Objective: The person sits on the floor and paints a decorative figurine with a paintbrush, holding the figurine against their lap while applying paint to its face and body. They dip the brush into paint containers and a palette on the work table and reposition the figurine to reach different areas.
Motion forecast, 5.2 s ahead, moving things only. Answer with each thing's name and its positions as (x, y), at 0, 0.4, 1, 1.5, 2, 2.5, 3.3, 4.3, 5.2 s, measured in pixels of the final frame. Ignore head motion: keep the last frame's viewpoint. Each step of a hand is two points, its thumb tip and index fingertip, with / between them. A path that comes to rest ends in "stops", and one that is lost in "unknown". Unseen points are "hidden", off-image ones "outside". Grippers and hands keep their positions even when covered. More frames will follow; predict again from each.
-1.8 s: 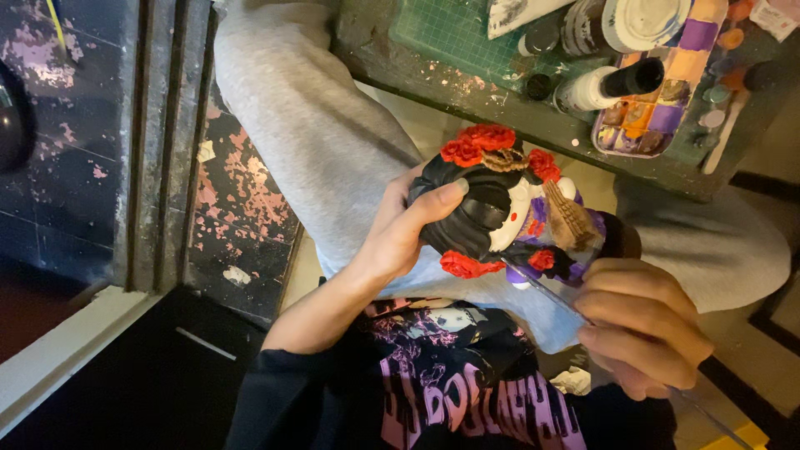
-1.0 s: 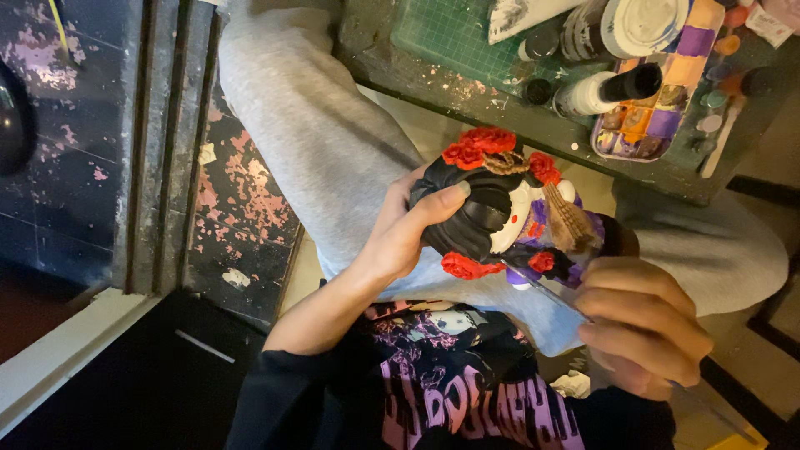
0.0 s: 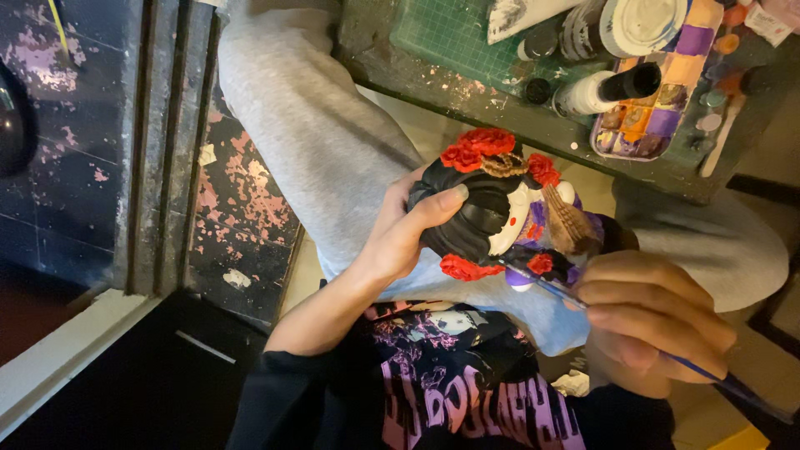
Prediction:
right hand: (624, 349)/(593, 303) (625, 348)/(595, 298) (671, 365)/(625, 299) (633, 344)/(614, 295) (636, 341)/(610, 293) (613, 319)/(600, 288) (623, 336)/(606, 296) (644, 360)/(611, 295) (616, 352)/(591, 295)

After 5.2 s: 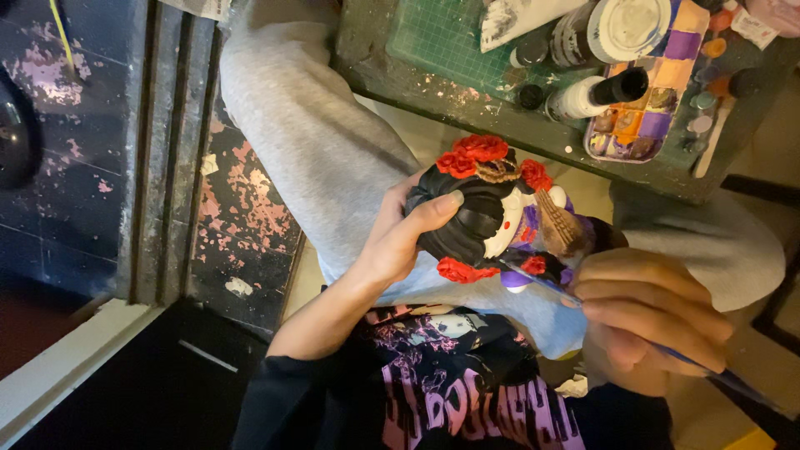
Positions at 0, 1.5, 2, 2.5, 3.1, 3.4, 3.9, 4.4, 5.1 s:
thin blue paintbrush: (640, 336) (625, 344) (623, 345) (622, 350) (617, 345) (617, 345) (618, 348) (622, 354) (649, 330)
left hand: (447, 202)/(468, 178) (449, 202)/(468, 180) (449, 202)/(470, 180) (448, 202)/(469, 181) (448, 205)/(467, 180) (447, 203)/(467, 181) (450, 203)/(469, 180) (447, 204)/(468, 178) (449, 173)/(470, 177)
right hand: (611, 350)/(587, 295) (614, 375)/(576, 309) (609, 374)/(573, 308) (611, 384)/(575, 313) (609, 382)/(575, 307) (608, 378)/(575, 306) (610, 389)/(572, 313) (607, 386)/(573, 315) (751, 400)/(675, 326)

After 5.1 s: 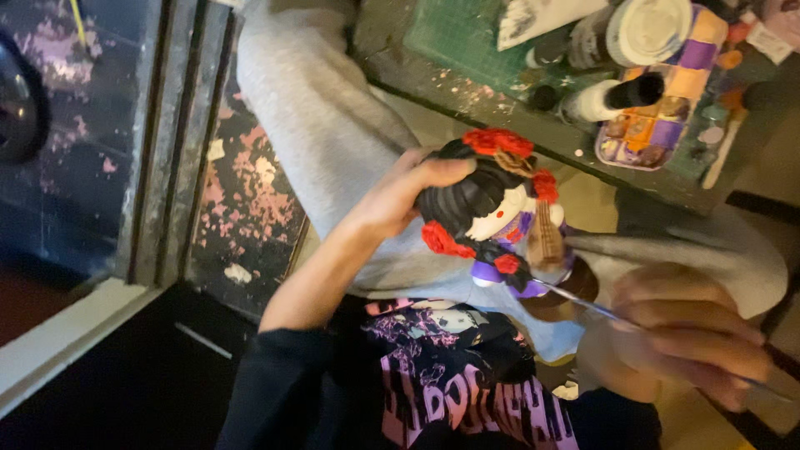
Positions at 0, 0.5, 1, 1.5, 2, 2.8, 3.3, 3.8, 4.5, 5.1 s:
black-haired doll figurine with red roses: (500, 221) (499, 247) (502, 246) (518, 242) (518, 225) (497, 225) stops
thin blue paintbrush: (650, 335) (657, 334) (626, 332) (636, 306) (633, 282) (746, 156) (748, 151) (743, 148) (689, 131) (666, 136)
left hand: (458, 169)/(478, 174) (471, 197)/(489, 172) (469, 205)/(498, 176) (480, 212)/(496, 166) (479, 211)/(511, 176) (470, 220)/(493, 191) (471, 217)/(495, 183) stops
right hand: (748, 409)/(676, 332) (695, 359)/(661, 314) (665, 365)/(636, 329) (693, 339)/(662, 311) (674, 298)/(634, 283) (721, 124)/(713, 134) (722, 121)/(712, 129) (716, 117)/(708, 131) (650, 105)/(662, 114) (634, 112)/(648, 120)

